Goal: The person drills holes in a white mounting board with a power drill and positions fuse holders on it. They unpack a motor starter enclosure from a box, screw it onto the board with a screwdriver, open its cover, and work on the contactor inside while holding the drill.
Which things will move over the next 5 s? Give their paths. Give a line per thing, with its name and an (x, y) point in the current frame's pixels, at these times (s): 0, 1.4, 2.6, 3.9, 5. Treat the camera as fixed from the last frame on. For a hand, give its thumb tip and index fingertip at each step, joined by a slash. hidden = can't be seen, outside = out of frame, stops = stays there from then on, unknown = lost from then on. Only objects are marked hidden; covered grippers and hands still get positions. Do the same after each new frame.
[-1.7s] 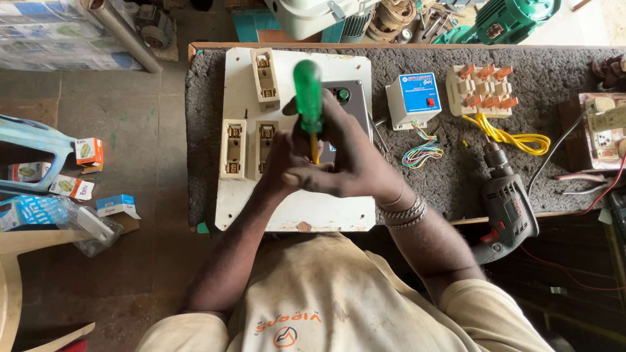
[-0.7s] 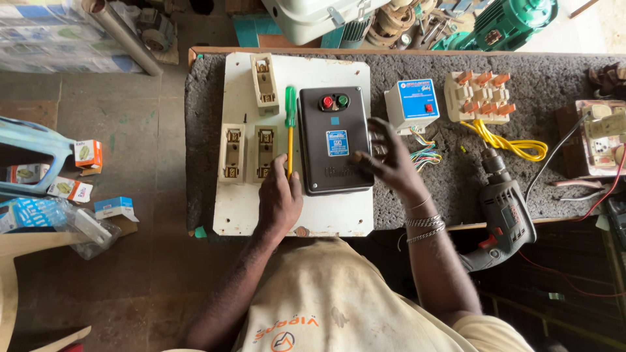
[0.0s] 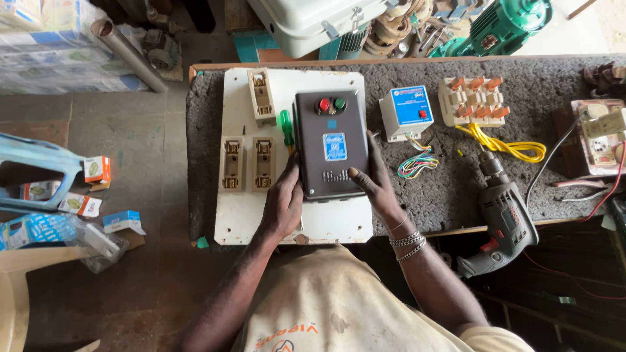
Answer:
green-handled screwdriver with yellow shaft: (290, 147) (290, 147) (290, 147) (301, 179) (441, 172)
black starter cover with red and green buttons: (333, 144) (544, 93) stops
blue and yellow folded leaflet: hidden (351, 165) (520, 93) (540, 121) (540, 121)
left hand: (297, 180)/(298, 149) (303, 217)/(297, 206) (302, 207)/(298, 200) (310, 245)/(311, 231) (335, 147)/(312, 120)
right hand: (348, 171)/(367, 130) (518, 97)/(520, 82) (512, 129)/(508, 143) (357, 191)/(353, 172) (404, 164)/(413, 142)

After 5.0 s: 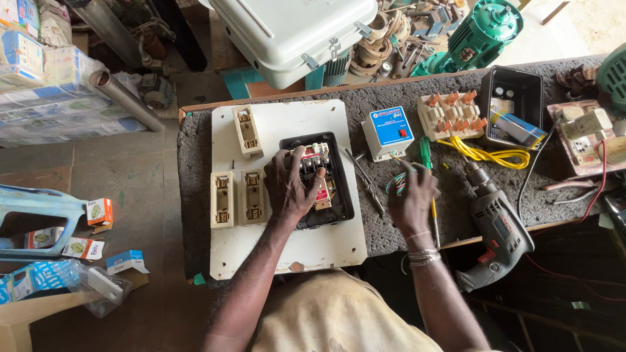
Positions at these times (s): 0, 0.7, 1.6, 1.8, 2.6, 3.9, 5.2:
black starter base with contactor: (317, 181) (317, 180) (317, 183) (325, 185) (324, 193) (316, 199) (316, 201)
metal T-shaped chuck key: (356, 164) (356, 164) (356, 164) (356, 164) (384, 178) (393, 176) (389, 180)
left hand: (323, 172)/(300, 148) (311, 168)/(291, 143) (317, 240)/(286, 207) (314, 240)/(294, 206) (311, 246)/(302, 234) (307, 253)/(299, 237) (307, 256)/(287, 222)
right hand: (394, 182)/(401, 160) (325, 162)/(314, 145) (353, 233)/(348, 201) (355, 239)/(354, 213) (385, 187)/(389, 182) (376, 206)/(378, 189) (356, 252)/(354, 220)

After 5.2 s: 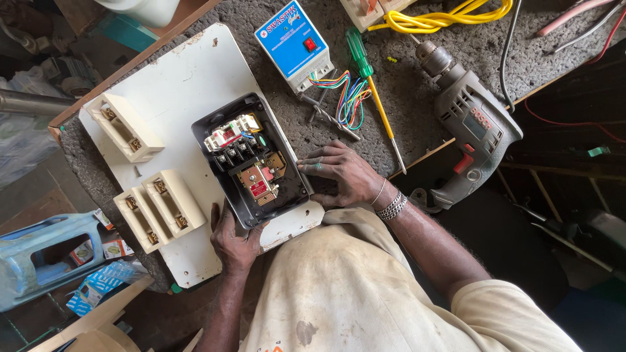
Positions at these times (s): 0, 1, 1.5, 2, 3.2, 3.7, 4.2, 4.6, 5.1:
grey corded power drill: (475, 115) (475, 115) (475, 115) (473, 114) (477, 120) (480, 107) (478, 105) (468, 164) (443, 163)
left hand: (269, 219)/(233, 194) (275, 220)/(233, 192) (320, 167)/(317, 157) (307, 152)/(307, 155) (340, 105)/(339, 105) (373, 64)/(368, 53) (358, 57)/(357, 56) (321, 57)/(325, 48) (287, 67)/(296, 62)
right hand: (315, 199)/(298, 167) (319, 194)/(303, 164) (485, 151)/(516, 142) (471, 154)/(447, 141) (459, 175)/(458, 146) (468, 156)/(460, 126) (463, 153)/(455, 129) (464, 211)/(461, 177) (442, 213)/(437, 188)

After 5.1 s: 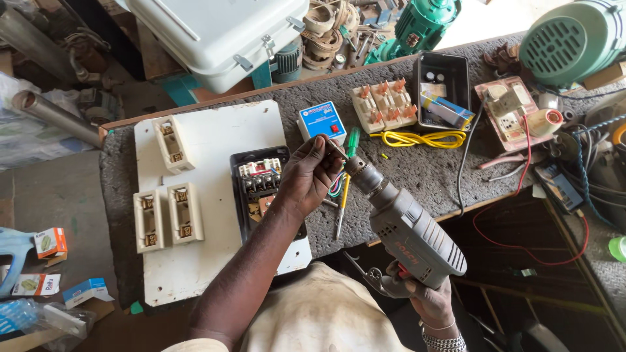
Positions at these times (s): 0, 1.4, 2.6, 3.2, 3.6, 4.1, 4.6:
black starter base with contactor: (266, 194) (266, 194) (290, 196) (291, 196) (295, 195) (295, 194) (280, 195)
grey corded power drill: (414, 235) (385, 155) (280, 126) (278, 122) (278, 120) (281, 119) (336, 104)
left hand: (318, 141)/(326, 140) (259, 136)/(254, 131) (238, 177)/(249, 170) (235, 172)/(248, 163) (245, 163)/(253, 161) (254, 154)/(254, 156) (257, 154)/(259, 156)
right hand: (408, 286)/(406, 265) (432, 211)/(430, 144) (307, 139)/(270, 97) (303, 130)/(264, 90) (303, 126)/(258, 89) (312, 122)/(265, 88) (387, 124)/(345, 73)

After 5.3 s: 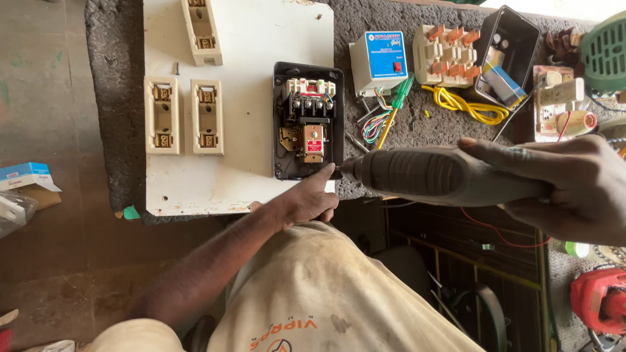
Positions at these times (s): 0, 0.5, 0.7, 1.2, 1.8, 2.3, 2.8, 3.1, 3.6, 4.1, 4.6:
grey corded power drill: (435, 176) (419, 178) (419, 178) (419, 180) (404, 177) (404, 176) (411, 177) (417, 182) (432, 193) (446, 184) (445, 188)
left hand: (335, 204)/(327, 168) (337, 206)/(327, 176) (338, 207)/(327, 177) (326, 207)/(320, 171) (289, 188)/(282, 167) (285, 184)/(278, 169) (291, 188)/(284, 173) (293, 190)/(286, 175) (362, 227)/(366, 182) (452, 185)/(473, 148) (448, 193)/(475, 156)
right hand: (516, 201)/(472, 141) (496, 199)/(448, 144) (500, 199)/(451, 142) (496, 199)/(439, 148) (464, 188)/(398, 143) (462, 189)/(400, 144) (475, 191)/(416, 150) (477, 197)/(416, 151) (477, 221)/(427, 161) (441, 220)/(436, 190) (427, 226)/(424, 191)

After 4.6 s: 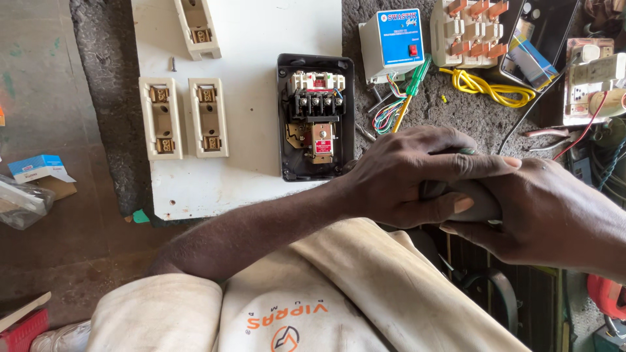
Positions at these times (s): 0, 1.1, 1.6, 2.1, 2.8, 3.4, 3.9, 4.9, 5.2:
black starter base with contactor: (316, 117) (316, 117) (316, 117) (316, 117) (316, 117) (316, 117) (316, 117) (312, 106) (317, 103)
grey corded power drill: (465, 194) (465, 194) (465, 197) (459, 195) (452, 188) (441, 158) (376, 138) (457, 168) (465, 136)
left hand: (469, 204)/(501, 165) (471, 206)/(504, 167) (472, 209)/(504, 169) (464, 208)/(500, 168) (459, 197)/(489, 158) (438, 178)/(454, 127) (379, 148)/(386, 123) (280, 98)/(277, 76) (280, 100)/(280, 77)
right hand: (443, 230)/(440, 191) (441, 229)/(424, 170) (441, 231)/(433, 176) (437, 229)/(423, 173) (442, 221)/(433, 169) (442, 191)/(411, 138) (430, 172)/(411, 124) (461, 200)/(447, 187) (477, 166)/(462, 159)

